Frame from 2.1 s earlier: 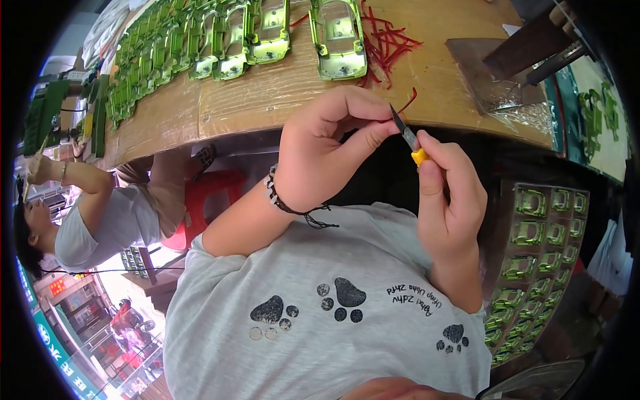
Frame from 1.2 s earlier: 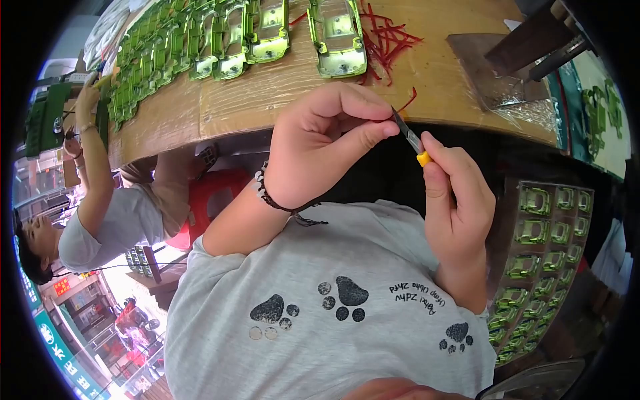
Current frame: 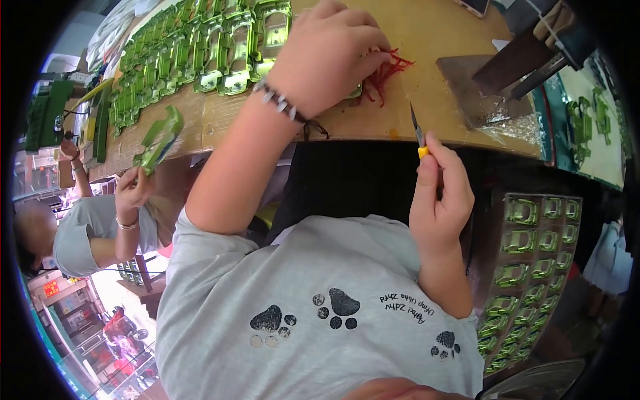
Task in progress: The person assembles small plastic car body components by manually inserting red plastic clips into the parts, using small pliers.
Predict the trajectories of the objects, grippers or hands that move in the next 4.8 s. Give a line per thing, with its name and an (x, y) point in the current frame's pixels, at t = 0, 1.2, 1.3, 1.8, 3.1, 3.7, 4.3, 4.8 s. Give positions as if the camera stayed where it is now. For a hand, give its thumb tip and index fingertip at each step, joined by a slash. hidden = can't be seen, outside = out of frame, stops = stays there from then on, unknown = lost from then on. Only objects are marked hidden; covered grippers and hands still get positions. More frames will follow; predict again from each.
yellow utility knife: (422, 146) outside stops
green toy car body: (353, 92) (335, 39) (326, 36) (270, 166) (384, 204) (388, 204) (384, 228) (389, 235)
thin red plastic clip: hidden hidden hidden (365, 36) (397, 181) (401, 184) (419, 203) (433, 230)
left hand: (377, 59)/(381, 47) (357, 71)/(314, 14) (351, 66)/(304, 8) (258, 223)/(265, 104) (356, 207)/(385, 164) (358, 207)/(386, 172) (367, 258)/(405, 194) (374, 267)/(416, 201)
right hand: (425, 158)/(428, 140) (375, 36)/(382, 32) (373, 36)/(377, 33) (374, 37)/(377, 36) (413, 189)/(408, 174) (417, 195)/(414, 184) (421, 216)/(444, 218) (424, 227)/(442, 231)

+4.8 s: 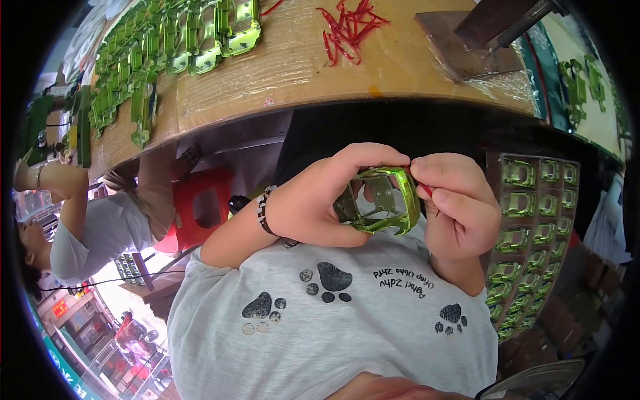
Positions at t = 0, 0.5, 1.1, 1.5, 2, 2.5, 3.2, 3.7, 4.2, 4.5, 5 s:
green toy car body: (378, 200) (434, 205) (495, 178) (493, 159) (536, 77) (552, 64) (549, 57) (535, 66) (480, 77) (447, 143) (561, 160)
thin red plastic clip: (425, 189) (457, 196) (468, 163) hidden hidden hidden hidden hidden hidden hidden hidden
left hand: (364, 235)/(403, 159) (389, 244)/(435, 164) (413, 222)/(449, 144) (442, 156)/(448, 119) (476, 75)/(475, 65) (494, 69)/(486, 61) (484, 54)/(477, 57) (472, 48)/(456, 47) (423, 51)/(435, 46) (410, 120)/(417, 87) (328, 235)/(407, 179)
right hand: (415, 187)/(435, 188) (445, 194)/(465, 199) (460, 190)/(465, 172) (429, 188)/(469, 118) (525, 121)/(482, 79) (554, 122)/(496, 75) (553, 102)/(480, 70) (544, 104)/(471, 58) (497, 87)/(452, 58) (452, 162)/(439, 93) (545, 156)/(540, 128)

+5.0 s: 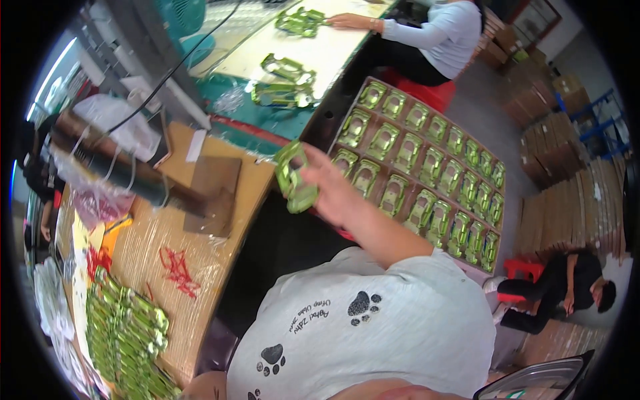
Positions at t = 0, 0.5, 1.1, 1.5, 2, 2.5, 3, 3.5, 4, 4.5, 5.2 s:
green toy car body: (296, 177) (272, 112) (291, 61) (232, 87) hidden hidden hidden hidden hidden hidden hidden
green toy car body: (145, 310) (145, 310) (145, 310) (145, 310) (145, 304) (167, 318) (206, 333) (205, 329) (211, 316) (225, 321) (219, 308)
thin red plastic clip: hidden hidden hidden hidden hidden (188, 263) (191, 321) (196, 313) (202, 305) (221, 298) hidden
left hand: (239, 372)/(221, 348) outside unknown
right hand: (304, 171)/(293, 149) (291, 105)/(290, 96) (306, 48)/(308, 44) (279, 210)/(269, 212) (199, 278)/(192, 268) (192, 262)/(191, 258) (198, 311)/(183, 314) (209, 305)/(190, 313) (216, 296)/(198, 301) (222, 302)/(210, 301) (240, 289)/(234, 284)

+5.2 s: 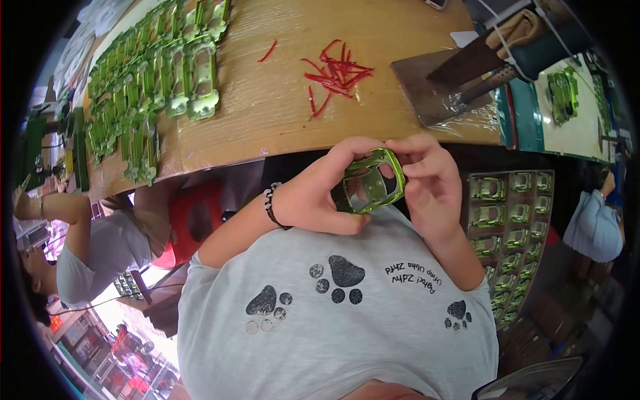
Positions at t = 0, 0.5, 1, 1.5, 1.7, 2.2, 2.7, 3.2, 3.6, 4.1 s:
green toy car body: (370, 182) (422, 171) (469, 157) (473, 153) (464, 151) (457, 150) (460, 145) (537, 136) (543, 101) (553, 102)
left hand: (362, 220)/(385, 152) (425, 171)/(421, 140) (453, 126)/(447, 111) (456, 114)/(455, 111) (444, 115)/(441, 113) (433, 118)/(425, 106) (434, 105)/(427, 101) (431, 387)/(505, 367) outside (217, 130)/(188, 80)
right hand: (405, 192)/(402, 178) (411, 201)/(451, 132) (504, 177)/(461, 112) (514, 169)/(458, 114) (503, 160)/(449, 117) (497, 160)/(438, 105) (502, 151)/(440, 103) (546, 145)/(538, 125) (546, 107)/(548, 103) (527, 144)/(534, 143)

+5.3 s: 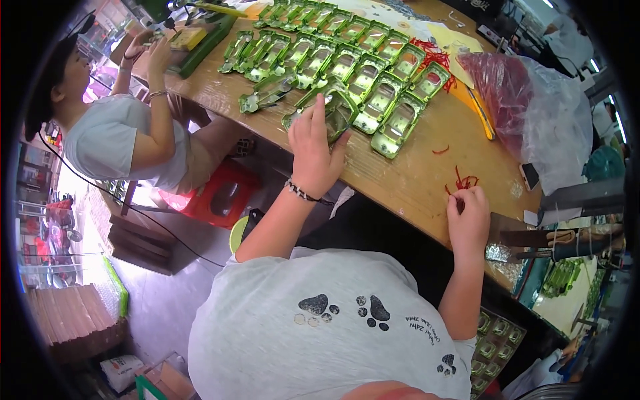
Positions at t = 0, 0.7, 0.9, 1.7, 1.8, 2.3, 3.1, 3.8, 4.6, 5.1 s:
green toy car body: (337, 112) (424, 216) (444, 232) (454, 240) (452, 238) (453, 238) (445, 264) (444, 272) (477, 285) (505, 283)
thin red plastic clip: (449, 191) (455, 209) (461, 220) hidden hidden hidden hidden (461, 268) hidden hidden
left hand: (347, 137)/(324, 99) (415, 223)/(438, 186) (424, 234)/(455, 206) (442, 246)/(472, 220) (440, 244)/(470, 218) (437, 247)/(468, 218) (426, 276)/(461, 246) (419, 273)/(461, 255) (482, 269)/(480, 266) (499, 260)/(502, 253)
right hand: (454, 199)/(458, 200) (458, 219)/(469, 209) (463, 235)/(472, 225) (487, 236)/(486, 225) (486, 234)/(486, 223) (479, 235)/(479, 226) (457, 278)/(465, 271) (456, 284)/(462, 275) (465, 297)/(490, 268) (509, 299)/(507, 260)

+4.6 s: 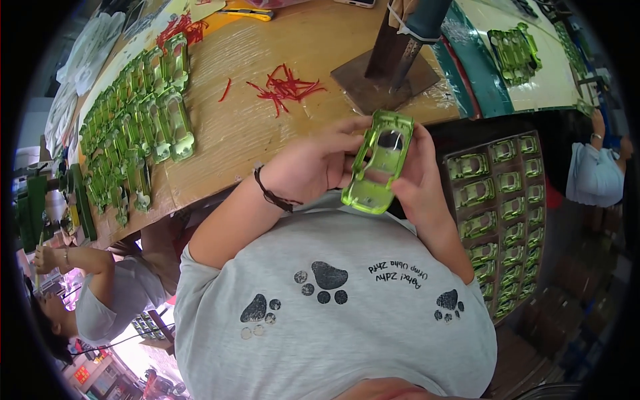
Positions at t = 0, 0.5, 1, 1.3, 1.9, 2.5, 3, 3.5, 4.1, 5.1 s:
green toy car body: (379, 163) (407, 131) (409, 130) (403, 125) (390, 117) (394, 122) (493, 95) (490, 61) hidden hidden
green toy car body: hidden hidden hidden hidden hidden (180, 150) (178, 146) (171, 157) (189, 216) (259, 200)
left hand: (366, 141)/(380, 131) (372, 114)/(386, 97) (372, 115)/(386, 98) (365, 105)/(381, 99) (350, 101)/(358, 93) (352, 107)/(362, 97) (199, 138)/(168, 121) (206, 156)/(165, 145) (215, 226)/(207, 174) (294, 200)/(269, 159)
right hand: (380, 186)/(400, 120) (435, 144)/(406, 96) (438, 138)/(406, 99) (431, 130)/(398, 99) (419, 119)/(377, 93) (418, 127)/(381, 98) (507, 107)/(505, 92) (468, 122)/(484, 116) (235, 102)/(233, 89) (298, 147)/(281, 145)

